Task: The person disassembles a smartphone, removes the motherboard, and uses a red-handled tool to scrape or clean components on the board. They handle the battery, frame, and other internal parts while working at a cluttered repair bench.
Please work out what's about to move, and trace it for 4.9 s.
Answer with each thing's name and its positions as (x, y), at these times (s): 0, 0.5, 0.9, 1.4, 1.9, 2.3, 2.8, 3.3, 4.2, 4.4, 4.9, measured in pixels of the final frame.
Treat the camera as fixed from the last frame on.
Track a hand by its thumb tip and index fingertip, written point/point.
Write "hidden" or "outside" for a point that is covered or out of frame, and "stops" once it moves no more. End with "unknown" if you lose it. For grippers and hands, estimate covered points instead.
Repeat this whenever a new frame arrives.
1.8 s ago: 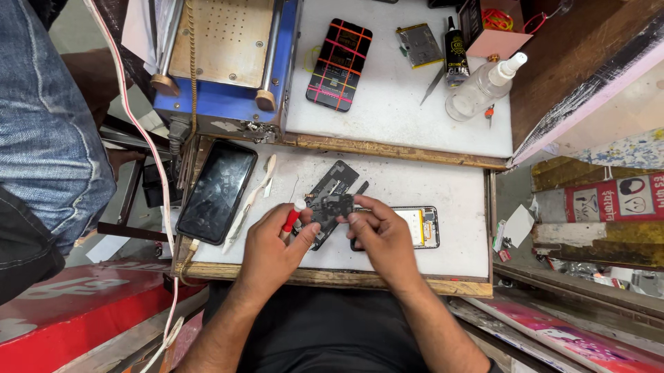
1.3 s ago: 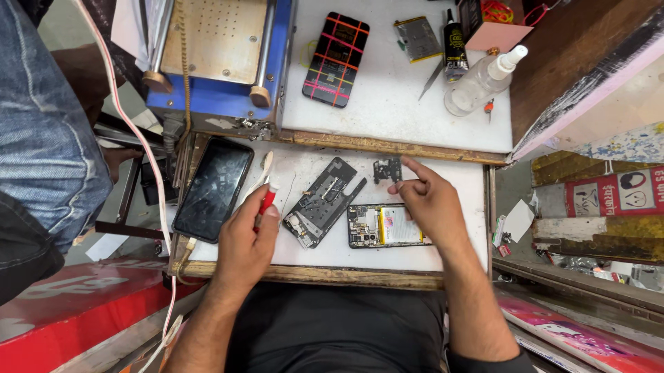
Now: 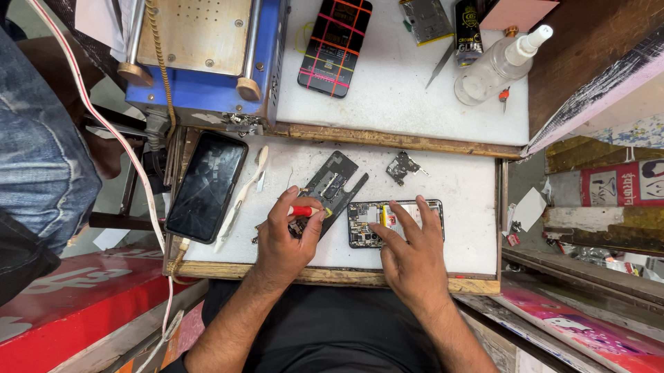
red-handled screwdriver: (306, 211) (310, 210) (319, 217) (325, 216) (325, 217) (329, 221) (318, 232) (320, 237) (335, 224) (337, 227) hidden
left hand: (321, 213)/(298, 190) (325, 213)/(304, 193) (337, 224)/(307, 189) (341, 221)/(312, 187) (340, 222)/(311, 191) (346, 227)/(317, 195) (334, 236)/(303, 207) (335, 241)/(306, 212) (350, 227)/(326, 202) (352, 229)/(331, 205) (363, 241)/(395, 229)
right hand: (391, 244)/(375, 226) (389, 243)/(373, 225) (389, 244)/(374, 224) (391, 243)/(376, 227) (391, 243)/(376, 226) (389, 243)/(375, 225) (377, 243)/(375, 225) (370, 243)/(377, 228) (375, 241)/(375, 228) stops

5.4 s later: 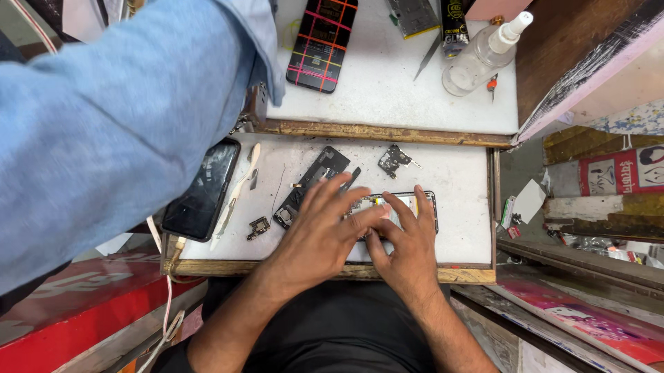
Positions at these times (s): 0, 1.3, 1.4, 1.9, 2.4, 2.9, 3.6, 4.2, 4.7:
red-handled screwdriver: hidden (341, 209) (302, 199) (248, 168) (245, 187) stops
small black motherboard cover plate: (393, 160) (393, 160) (393, 160) (393, 160) (393, 160) (377, 192) (352, 241) (374, 218) (361, 210)
left hand: (354, 230)/(379, 208) (344, 215)/(343, 182) (312, 209)/(299, 175) (255, 190)/(252, 165) (355, 184)/(365, 164) (378, 182)/(406, 154) (339, 271)/(353, 238) (359, 219)/(376, 197) (349, 227)/(347, 196)
right hand: (374, 234)/(375, 224) (373, 231)/(368, 217) (375, 231)/(370, 217) (378, 227)/(374, 214) (413, 231)/(408, 222) (419, 235)/(415, 227) (369, 251)/(367, 235) (396, 229)/(394, 216) (380, 238)/(373, 216)

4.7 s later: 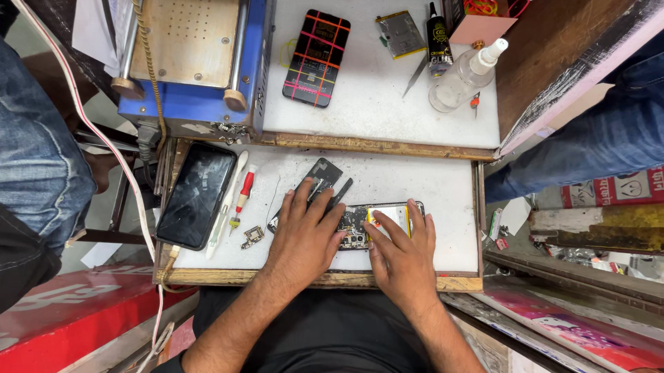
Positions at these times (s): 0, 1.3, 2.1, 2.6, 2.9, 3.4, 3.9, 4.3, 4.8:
small black motherboard cover plate: (354, 219) (354, 218) (352, 219) (327, 216) (320, 217) (349, 224) (355, 223) stops
left hand: (342, 236)/(340, 206) (344, 235)/(340, 207) (344, 231)/(341, 206) (314, 223)/(316, 210) (302, 222)/(306, 210) (339, 219)/(341, 210) (344, 216)/(344, 209) (346, 218)/(347, 209) (345, 222)/(345, 211)

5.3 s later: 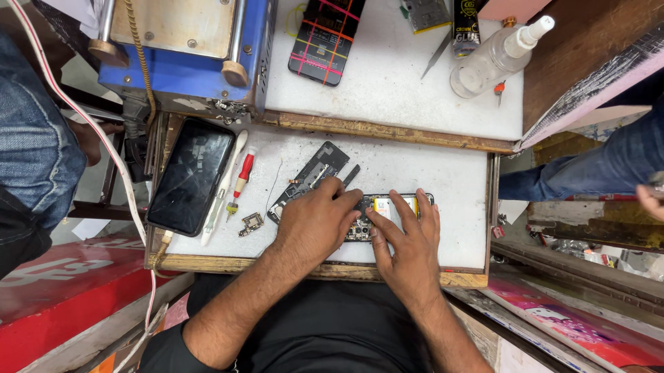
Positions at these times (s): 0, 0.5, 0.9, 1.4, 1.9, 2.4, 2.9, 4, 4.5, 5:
small black motherboard cover plate: (364, 208) (365, 206) (366, 207) (364, 208) (355, 208) (362, 211) (364, 207) (364, 207) (332, 202) (313, 192)
left hand: (358, 216)/(356, 197) (360, 217)/(360, 195) (360, 217)/(360, 192) (360, 218)/(358, 199) (339, 226)/(358, 206) (355, 202)/(364, 195) (354, 212)/(353, 203) (354, 218)/(357, 194) (323, 205)/(331, 186) (302, 200)/(303, 178)
right hand: (373, 232)/(368, 213) (373, 231)/(370, 209) (374, 232)/(374, 206) (376, 231)/(370, 210) (388, 232)/(367, 212) (386, 234)/(368, 218) (385, 232)/(368, 215) (393, 230)/(381, 212) (394, 230)/(383, 212) (388, 230)/(383, 214)

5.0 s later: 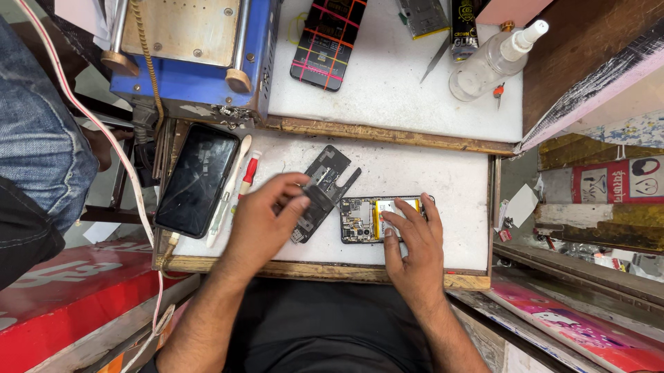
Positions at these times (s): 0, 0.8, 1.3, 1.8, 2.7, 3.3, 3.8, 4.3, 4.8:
small black motherboard cover plate: (316, 194) (361, 207) (363, 207) (360, 210) (358, 210) (357, 210) (358, 211) (358, 211) (325, 171)
left hand: (306, 202)/(307, 181) (353, 200)/(362, 193) (357, 205)/(357, 192) (351, 223)/(351, 196) (331, 231)/(351, 210) (320, 247)/(342, 218) (326, 248)/(344, 220) (344, 223)/(350, 198) (309, 172)/(310, 161)
right hand: (391, 231)/(385, 215) (383, 234)/(379, 208) (381, 234)/(373, 216) (380, 235)/(375, 218) (376, 233)/(370, 216) (375, 234)/(370, 215) (376, 234)/(371, 216) (384, 232)/(384, 206) (373, 234)/(365, 216)

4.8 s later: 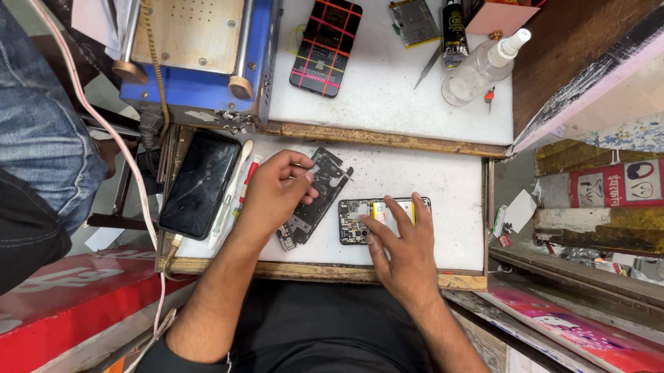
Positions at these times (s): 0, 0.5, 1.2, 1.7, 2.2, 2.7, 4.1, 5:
red-handled screwdriver: (247, 183) (247, 183) (246, 183) (270, 191) (275, 197) (282, 199) (321, 195) (326, 203)
small black motherboard cover plate: (326, 176) (363, 165) stops
left hand: (310, 177)/(312, 167) (301, 168)/(300, 150) (253, 202)/(236, 196) (274, 205)/(262, 188) (285, 210)/(249, 174) (291, 209)/(255, 174) (333, 208)/(300, 165) (338, 219)/(303, 176)

